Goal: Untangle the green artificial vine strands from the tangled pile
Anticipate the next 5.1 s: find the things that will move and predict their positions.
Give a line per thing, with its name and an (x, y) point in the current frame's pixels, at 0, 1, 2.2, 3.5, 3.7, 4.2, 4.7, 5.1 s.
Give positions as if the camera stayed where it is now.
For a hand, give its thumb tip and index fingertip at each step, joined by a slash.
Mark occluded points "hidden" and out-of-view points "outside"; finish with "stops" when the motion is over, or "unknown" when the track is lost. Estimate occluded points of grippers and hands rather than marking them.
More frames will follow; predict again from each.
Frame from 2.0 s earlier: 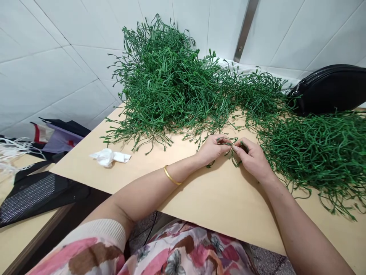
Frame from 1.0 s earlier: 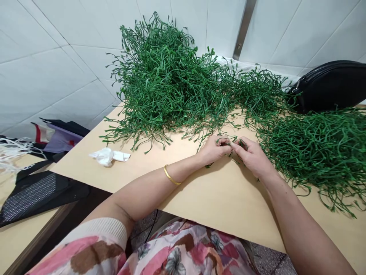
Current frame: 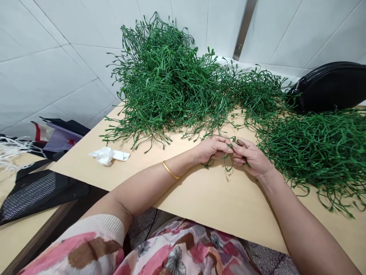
small tangle of green vine strands: (229, 153) (224, 149) (230, 146) (231, 150) (229, 146) (226, 144) (233, 146) (232, 148)
small bunch of green vine strands: (242, 144) (246, 145) (273, 151) (252, 147) (254, 144) (250, 143) stops
left hand: (233, 152)/(226, 149) (232, 146)/(228, 145) (234, 142)/(236, 148) (235, 145)/(233, 149) (230, 142)/(233, 145) (229, 142)/(234, 143) (238, 145)/(237, 150) (237, 146)/(234, 150)
right hand: (231, 146)/(237, 150) (234, 143)/(234, 142) (268, 130)/(266, 138) (238, 148)/(234, 145) (246, 141)/(240, 138) (241, 142)/(233, 136) unknown

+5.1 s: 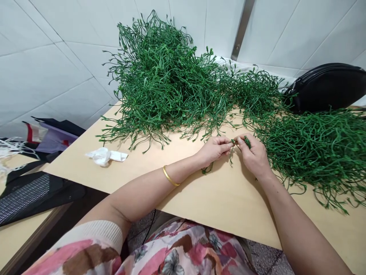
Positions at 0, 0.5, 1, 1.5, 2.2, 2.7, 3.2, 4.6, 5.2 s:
small tangle of green vine strands: (230, 147) (229, 148) (228, 149) (230, 150) (221, 156) (228, 152) (227, 156) (217, 159) (230, 172)
small bunch of green vine strands: (247, 143) (248, 143) (244, 144) (244, 144) (272, 157) (244, 146) (241, 151) hidden hidden
left hand: (236, 146)/(232, 149) (234, 144)/(233, 145) (233, 146)/(231, 147) (233, 145)/(231, 148) (231, 145)/(231, 149) (234, 143)/(231, 149) (232, 150)/(227, 152) (239, 133)/(238, 136) (201, 142)/(202, 145)
right hand: (239, 140)/(236, 143) (238, 141)/(238, 146) (231, 143)/(232, 148) (231, 141)/(233, 148) (266, 136)/(267, 150) (232, 145)/(231, 146) (228, 152)/(232, 159) (258, 153)/(259, 143) (235, 158)/(238, 164)

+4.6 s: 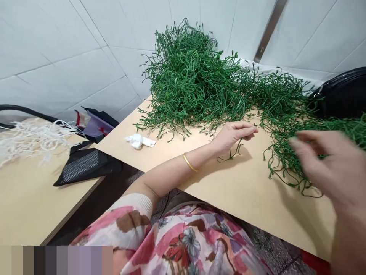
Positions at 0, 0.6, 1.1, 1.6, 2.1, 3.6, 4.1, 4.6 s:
small tangle of green vine strands: (233, 151) (244, 165) hidden hidden hidden hidden hidden hidden
left hand: (257, 129)/(255, 133) (220, 135)/(221, 138) (222, 148)/(221, 153) (239, 133)/(235, 132) (220, 77)/(224, 71) (221, 78)/(221, 77) unknown
right hand: (273, 148)/(275, 140) (250, 152)/(252, 159) (295, 232)/(287, 227) (258, 152)/(253, 155) (241, 145)/(238, 151) (250, 140)/(249, 147) (256, 136)/(253, 141) (216, 102)/(219, 102)

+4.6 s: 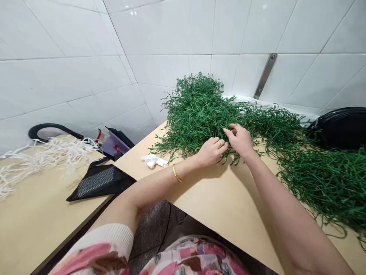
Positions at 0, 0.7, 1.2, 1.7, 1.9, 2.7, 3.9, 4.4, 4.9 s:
loose clump of green vine strands: hidden hidden hidden hidden (244, 140) (250, 154) (241, 133) (231, 167) (256, 174)
left hand: (223, 152)/(226, 147) (210, 133)/(212, 125) (210, 137)/(215, 134) (232, 149)/(234, 131) (230, 150)/(228, 129) (227, 145)/(227, 137) (255, 96)/(254, 102) (245, 149)/(240, 151) (254, 149)/(251, 149)
right hand: (225, 130)/(227, 130) (241, 158)/(246, 169) (241, 154)/(240, 157) (249, 140)/(248, 143) (253, 136)/(254, 135) (268, 145)/(266, 148) (250, 124)/(256, 119) (265, 143)/(261, 143) (263, 159)/(262, 161)

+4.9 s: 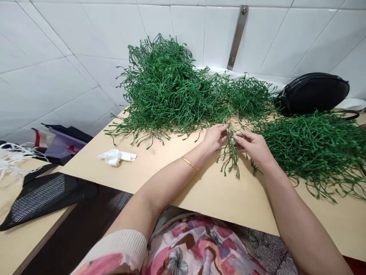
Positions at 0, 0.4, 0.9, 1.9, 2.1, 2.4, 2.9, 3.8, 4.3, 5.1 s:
loose clump of green vine strands: (230, 150) (237, 151) (238, 143) (233, 138) (236, 138) (245, 136) (237, 141) (243, 141) (234, 141) (232, 139)
left hand: (227, 126)/(225, 127) (227, 128)/(224, 130) (226, 127)/(224, 128) (227, 129)/(228, 128) (227, 127)/(225, 128) (220, 120)/(218, 115) (233, 138)/(234, 140) (235, 142)/(235, 148) (233, 131)/(232, 135) (230, 133)/(228, 134)
right hand: (235, 136)/(235, 137) (249, 129)/(244, 135) (241, 136)/(241, 136) (241, 138)/(240, 137) (244, 137)/(243, 140) (256, 131)/(255, 135) (241, 138)/(239, 141) (248, 134)/(248, 139) (239, 140)/(237, 142) (240, 138)/(237, 142)

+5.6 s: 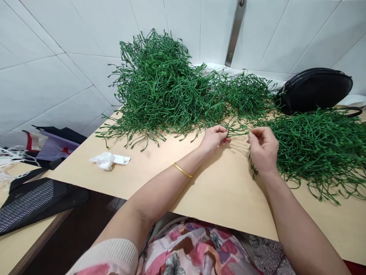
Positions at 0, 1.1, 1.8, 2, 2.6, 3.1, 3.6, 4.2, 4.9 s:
loose clump of green vine strands: (236, 134) (238, 145) (233, 144) (230, 146) (229, 149) (231, 145) (230, 147) (229, 147) (232, 143)
left hand: (229, 134)/(227, 133) (233, 137)/(237, 138) (229, 139)/(228, 141) (230, 140)/(230, 142) (225, 141)/(226, 145) (229, 137)/(229, 142) (227, 140)/(225, 146) (227, 141)/(225, 147) (229, 138)/(228, 144)
right hand: (250, 133)/(251, 133) (244, 135)/(243, 137) (242, 138)/(235, 134) (233, 142)/(228, 139) (233, 144)/(232, 147) (236, 139)/(233, 139) (232, 139)/(231, 142) (233, 140)/(234, 146) (249, 134)/(246, 136)

